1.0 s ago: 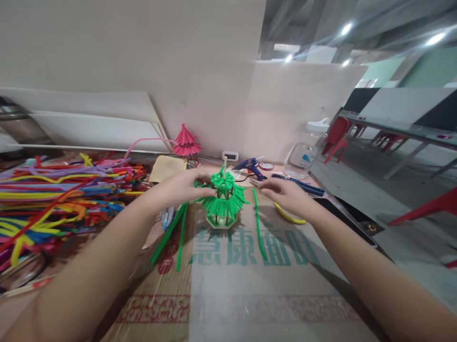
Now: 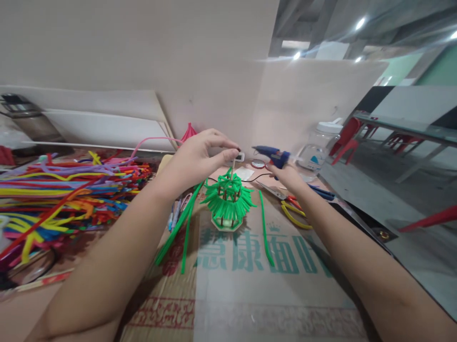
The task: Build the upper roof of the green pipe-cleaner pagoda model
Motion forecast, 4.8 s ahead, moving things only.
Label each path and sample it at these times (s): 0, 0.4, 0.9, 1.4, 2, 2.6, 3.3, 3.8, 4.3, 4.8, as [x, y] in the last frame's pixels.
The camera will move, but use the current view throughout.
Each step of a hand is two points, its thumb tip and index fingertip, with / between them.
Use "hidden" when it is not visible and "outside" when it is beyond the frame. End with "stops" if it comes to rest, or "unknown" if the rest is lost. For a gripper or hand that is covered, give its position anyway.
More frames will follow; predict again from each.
blue hot glue gun: [268, 163] [289, 156] [281, 177] [274, 181] [273, 181] [274, 180] [277, 172] [282, 167] [279, 180] [278, 181]

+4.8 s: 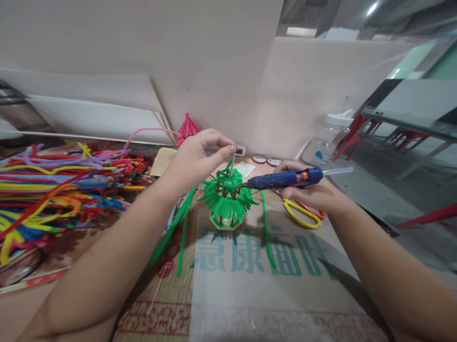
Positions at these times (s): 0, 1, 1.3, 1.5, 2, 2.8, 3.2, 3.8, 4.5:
blue hot glue gun: hidden hidden hidden hidden hidden [278, 161] [264, 162] [263, 182] [261, 174]
left hand: [235, 148]/[234, 152] [235, 149]/[235, 153] [235, 148]/[234, 153] [234, 149]/[234, 153] [235, 149]/[235, 152] [234, 145]/[236, 145] [231, 141]/[231, 145] stops
right hand: [273, 195]/[277, 182] [277, 199]/[277, 185] [279, 197]/[277, 182] [280, 197]/[278, 182] [278, 199]/[275, 186] [270, 168]/[272, 169] [259, 168]/[261, 169] [263, 187]/[267, 187] unknown

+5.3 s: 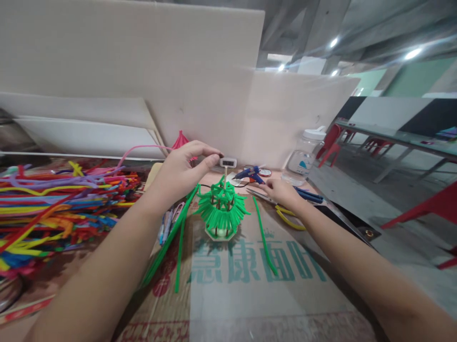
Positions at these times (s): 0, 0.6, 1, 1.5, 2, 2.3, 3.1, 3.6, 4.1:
long green pipe cleaner: [263, 236] [272, 221] [256, 223] [249, 244] [244, 249] [244, 243] [246, 235] [242, 232] [240, 235]
left hand: [219, 157]/[221, 158] [228, 165]/[230, 166] stops
right hand: [255, 188]/[263, 193] [259, 185]/[260, 180] [240, 191]/[248, 201] [231, 198]/[238, 209] [231, 197]/[238, 208] [233, 196]/[240, 208] [230, 197]/[238, 206] [229, 209]/[243, 213] [232, 207]/[239, 217]

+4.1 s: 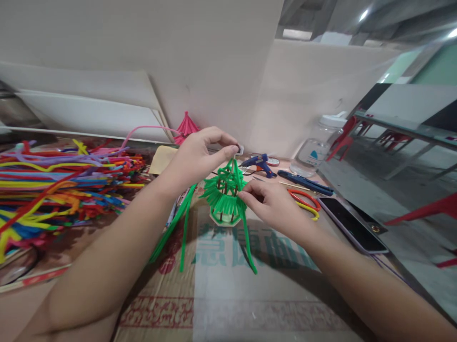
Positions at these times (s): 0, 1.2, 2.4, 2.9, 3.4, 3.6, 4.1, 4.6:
left hand: [237, 149]/[237, 149] [230, 190]/[234, 156] [226, 164]/[226, 136] [239, 165]/[236, 160] [238, 164]/[237, 162] [237, 164]/[237, 162] [239, 164]/[238, 163] [223, 193]/[225, 158]
right hand: [239, 194]/[245, 204] [237, 170]/[234, 174] [250, 159]/[247, 168] [237, 170]/[235, 175] [236, 170]/[232, 178] [236, 170]/[232, 177] [235, 169]/[231, 176] [262, 155]/[260, 166]

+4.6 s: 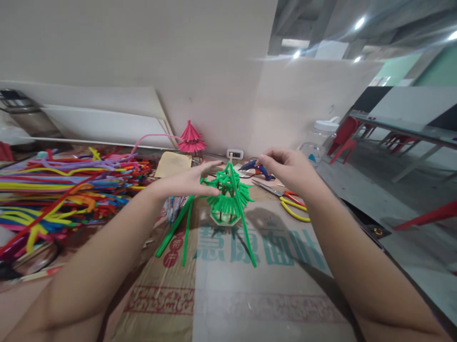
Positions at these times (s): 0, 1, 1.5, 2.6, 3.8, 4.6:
green pipe-cleaner pagoda model: [227, 198] [226, 200] [230, 201] [241, 214] [237, 210] [234, 199]
long green pipe cleaner: [242, 216] [250, 203] [254, 197] [202, 180] [268, 208] [259, 193]
scissors with red and yellow handles: [286, 199] [283, 197] hidden [279, 199] [281, 196] [295, 186]
left hand: [222, 193]/[224, 162] [232, 196]/[230, 173] [233, 196]/[233, 172] [249, 205]/[247, 187] [241, 200]/[245, 179] [241, 192]/[237, 173]
right hand: [256, 159]/[255, 168] [286, 204]/[277, 196] unknown

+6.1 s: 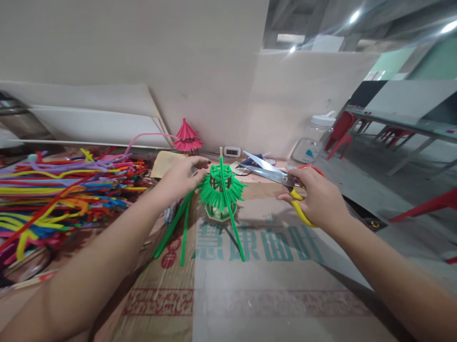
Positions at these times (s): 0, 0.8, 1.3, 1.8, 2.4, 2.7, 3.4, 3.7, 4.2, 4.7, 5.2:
green pipe-cleaner pagoda model: [221, 193] [232, 211] [236, 224] [238, 227] [227, 214] [223, 218] [228, 203] [229, 203] [234, 212] [237, 218] [236, 218]
long green pipe cleaner: [230, 211] [225, 240] [221, 253] [222, 255] [198, 241] [190, 242] [201, 209] [199, 211] [200, 211] [203, 214] [202, 215]
scissors with red and yellow handles: [286, 180] [281, 195] [280, 197] [282, 199] [293, 185] [285, 190] [288, 185] [284, 189] [279, 194] [281, 195] [283, 195]
left hand: [210, 174]/[211, 162] [229, 192]/[237, 177] [234, 200]/[242, 185] [240, 203]/[247, 187] [220, 194]/[234, 179] [216, 199]/[233, 183] [213, 183]/[221, 166] [230, 202]/[235, 171] [230, 202]/[235, 185] [234, 206]/[241, 185] [235, 205]/[241, 184]
right hand: [276, 193]/[285, 175] [270, 207]/[280, 185] [271, 204]/[280, 184] [276, 201]/[284, 189] [281, 208]/[287, 176] [274, 205]/[281, 186] [276, 199]/[283, 177] [274, 201]/[281, 182] [270, 205]/[277, 183] [271, 204]/[280, 183] [273, 203]/[283, 185]

